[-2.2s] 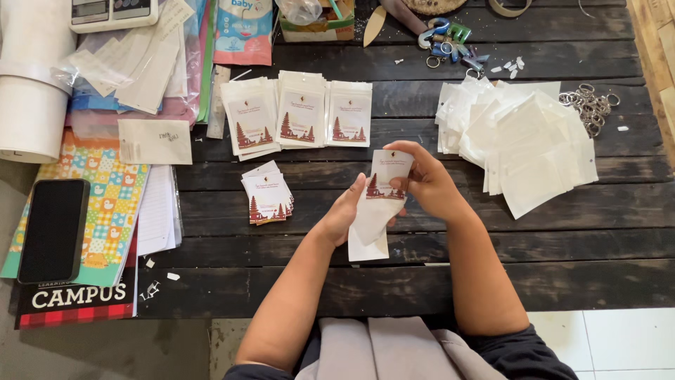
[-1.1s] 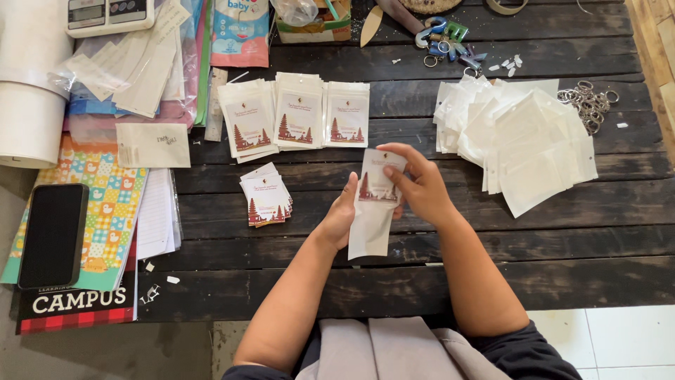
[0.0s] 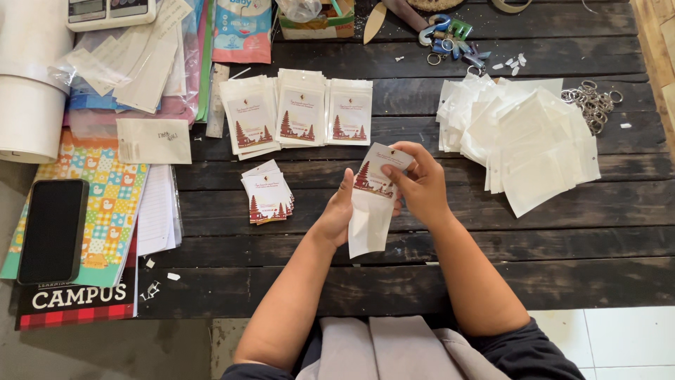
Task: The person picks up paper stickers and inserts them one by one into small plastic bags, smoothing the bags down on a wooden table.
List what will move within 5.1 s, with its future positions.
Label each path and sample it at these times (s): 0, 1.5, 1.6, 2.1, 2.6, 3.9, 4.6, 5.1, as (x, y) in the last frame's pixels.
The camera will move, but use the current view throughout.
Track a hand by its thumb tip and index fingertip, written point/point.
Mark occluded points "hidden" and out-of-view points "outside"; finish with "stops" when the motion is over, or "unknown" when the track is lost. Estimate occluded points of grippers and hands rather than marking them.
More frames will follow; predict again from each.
printed paper card with red temple design: (382, 173) (379, 178) (381, 181) (376, 186) (380, 184) (369, 219) (373, 213) (383, 204)
small white plastic zip bag: (370, 221) (367, 221) (367, 221) (369, 224) (372, 226) (369, 218) (372, 208) (383, 196)
left hand: (350, 171)/(389, 172) (348, 169)/(387, 168) (349, 170)/(389, 169) (352, 170)/(387, 170) (354, 170)/(392, 175) (343, 165)/(383, 161) (342, 165)/(383, 166) (379, 181)/(382, 179)
right hand: (382, 170)/(389, 150) (386, 176)/(384, 162) (386, 175)/(383, 165) (381, 180)/(375, 170) (381, 169)/(386, 159) (372, 187)/(369, 188) (372, 191)/(371, 185) (384, 178)/(396, 150)

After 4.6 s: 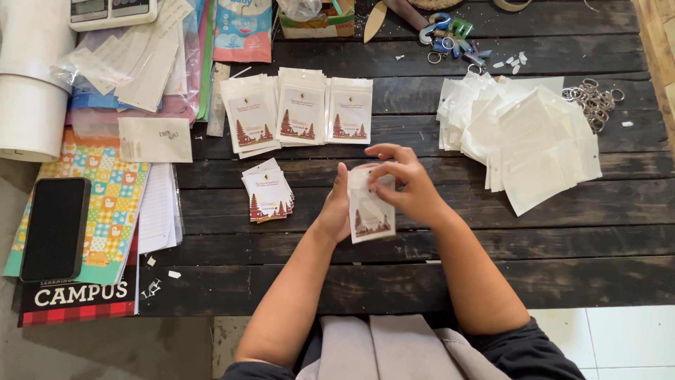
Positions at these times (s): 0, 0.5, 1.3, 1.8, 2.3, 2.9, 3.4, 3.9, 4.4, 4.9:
printed paper card with red temple design: (372, 211) (382, 202) (380, 206) (374, 207) (380, 204) (371, 198) (369, 196) (366, 165) (358, 113) (347, 115)
small white plastic zip bag: (371, 206) (382, 195) (378, 197) (374, 199) (380, 195) (372, 192) (370, 190) (367, 159) (357, 106) (348, 107)
left hand: (341, 164)/(382, 164) (378, 179)/(381, 177) (374, 173)/(375, 181) (374, 175)/(368, 173) (361, 166)/(369, 168) (352, 163)/(356, 163) (347, 162)/(347, 163) (346, 161)/(336, 153) (369, 172)/(361, 139) (373, 178)/(360, 145)
right hand: (371, 189)/(370, 183) (383, 176)/(395, 148) (375, 162)/(387, 176) (384, 154)/(387, 176) (393, 150)/(389, 172) (389, 161)/(387, 165) (388, 183)/(386, 171) (379, 168)/(384, 151) (378, 110)/(375, 97) (362, 118)/(358, 110)

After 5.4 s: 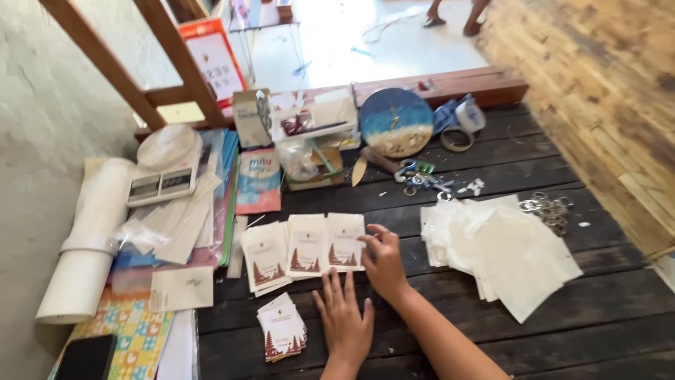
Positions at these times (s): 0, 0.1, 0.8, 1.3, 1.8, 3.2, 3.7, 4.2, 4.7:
small white plastic zip bag: (529, 280) (529, 280) (529, 280) (519, 282) (529, 284) (378, 329) stops
left hand: (369, 301)/(349, 271) (369, 300)/(348, 271) (418, 324)/(417, 298) (513, 321)/(520, 294) (525, 316)/(521, 284) (361, 345)/(363, 332) (368, 347)/(363, 334) (305, 355)/(308, 342) (264, 345)/(257, 332)
right hand: (366, 249)/(359, 239) (368, 251)/(361, 242) (541, 269)/(538, 261) (526, 275)/(553, 262) (532, 268)/(544, 257) (398, 344)/(392, 318) (399, 335)/(394, 323) (403, 332)/(394, 321) (301, 331)/(298, 314)

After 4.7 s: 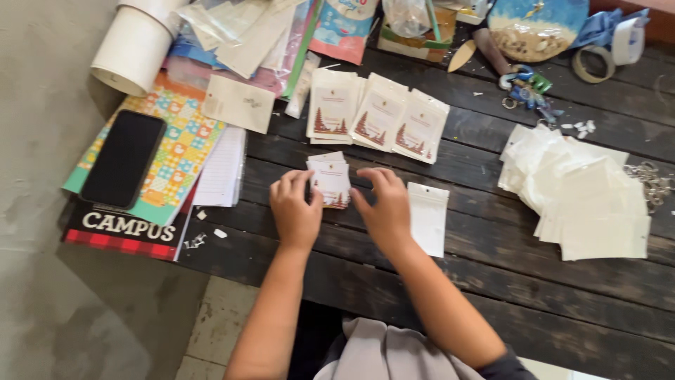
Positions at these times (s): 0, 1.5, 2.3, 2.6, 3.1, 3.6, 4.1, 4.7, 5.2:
small white plastic zip bag: (425, 220) (425, 220) (425, 220) (426, 219) (438, 218) (445, 213) (443, 219) (436, 213) (436, 214)
printed paper card with red temple design: (330, 184) (459, 186) (455, 192) (459, 192) (463, 192) (474, 204) (466, 209) (459, 212) (455, 218)
left hand: (313, 189)/(312, 174) (295, 183)/(305, 176) (390, 190)/(403, 182) (422, 191)/(428, 180) (423, 186)/(432, 180) (436, 182)/(440, 168) (443, 181)/(443, 167) (437, 166)/(462, 183) (437, 167)/(454, 180)
right hand: (353, 191)/(358, 174) (456, 195)/(476, 161) (464, 194)/(470, 172) (464, 187)/(471, 170) (471, 187)/(478, 176) (459, 187)/(462, 184) (453, 191)/(459, 191) (457, 190)/(455, 189) (455, 195)/(453, 195)

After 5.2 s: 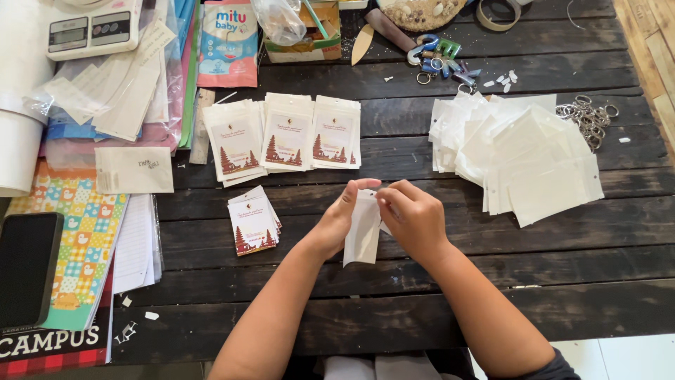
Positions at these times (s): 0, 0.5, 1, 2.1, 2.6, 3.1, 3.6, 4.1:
small white plastic zip bag: (363, 228) (361, 232) (359, 232) (360, 238) (366, 241) (367, 237) (367, 237) (366, 231)
printed paper card with red temple design: (387, 225) (390, 227) (396, 230) (400, 236) (421, 243) (415, 242) (416, 240) (416, 231)
left hand: (351, 177)/(379, 182) (357, 186)/(383, 187) (362, 189)/(384, 188) (371, 194)/(386, 193) (385, 213)/(393, 199) (381, 205)/(389, 191) (383, 209)/(391, 196) (375, 208)/(387, 192)
right hand: (382, 199)/(379, 200) (373, 207)/(374, 206) (378, 212)/(379, 209) (375, 221)/(375, 219) (386, 227)/(388, 227) (383, 222)/(388, 222) (382, 218)/(385, 216) (393, 188)/(391, 178)

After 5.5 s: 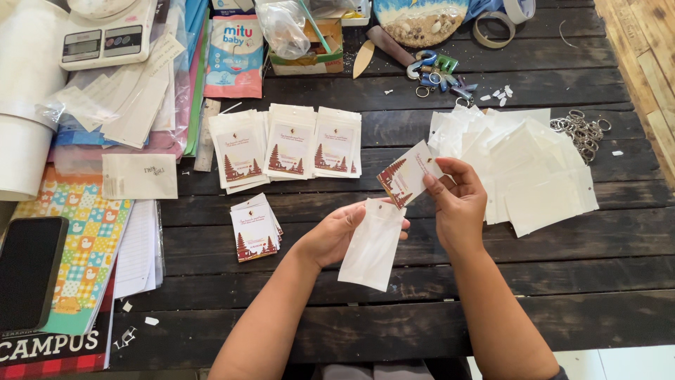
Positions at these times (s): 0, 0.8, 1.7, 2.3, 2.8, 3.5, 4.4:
printed paper card with red temple design: (409, 174) (403, 184) (396, 191) (396, 192) (396, 194) (396, 191) (391, 198)
right hand: (426, 177)/(439, 160) (422, 180)/(429, 163) (411, 185)/(419, 168) (411, 186)/(419, 170) (414, 187)/(422, 173) (401, 194)/(411, 162) (398, 196)/(405, 175)

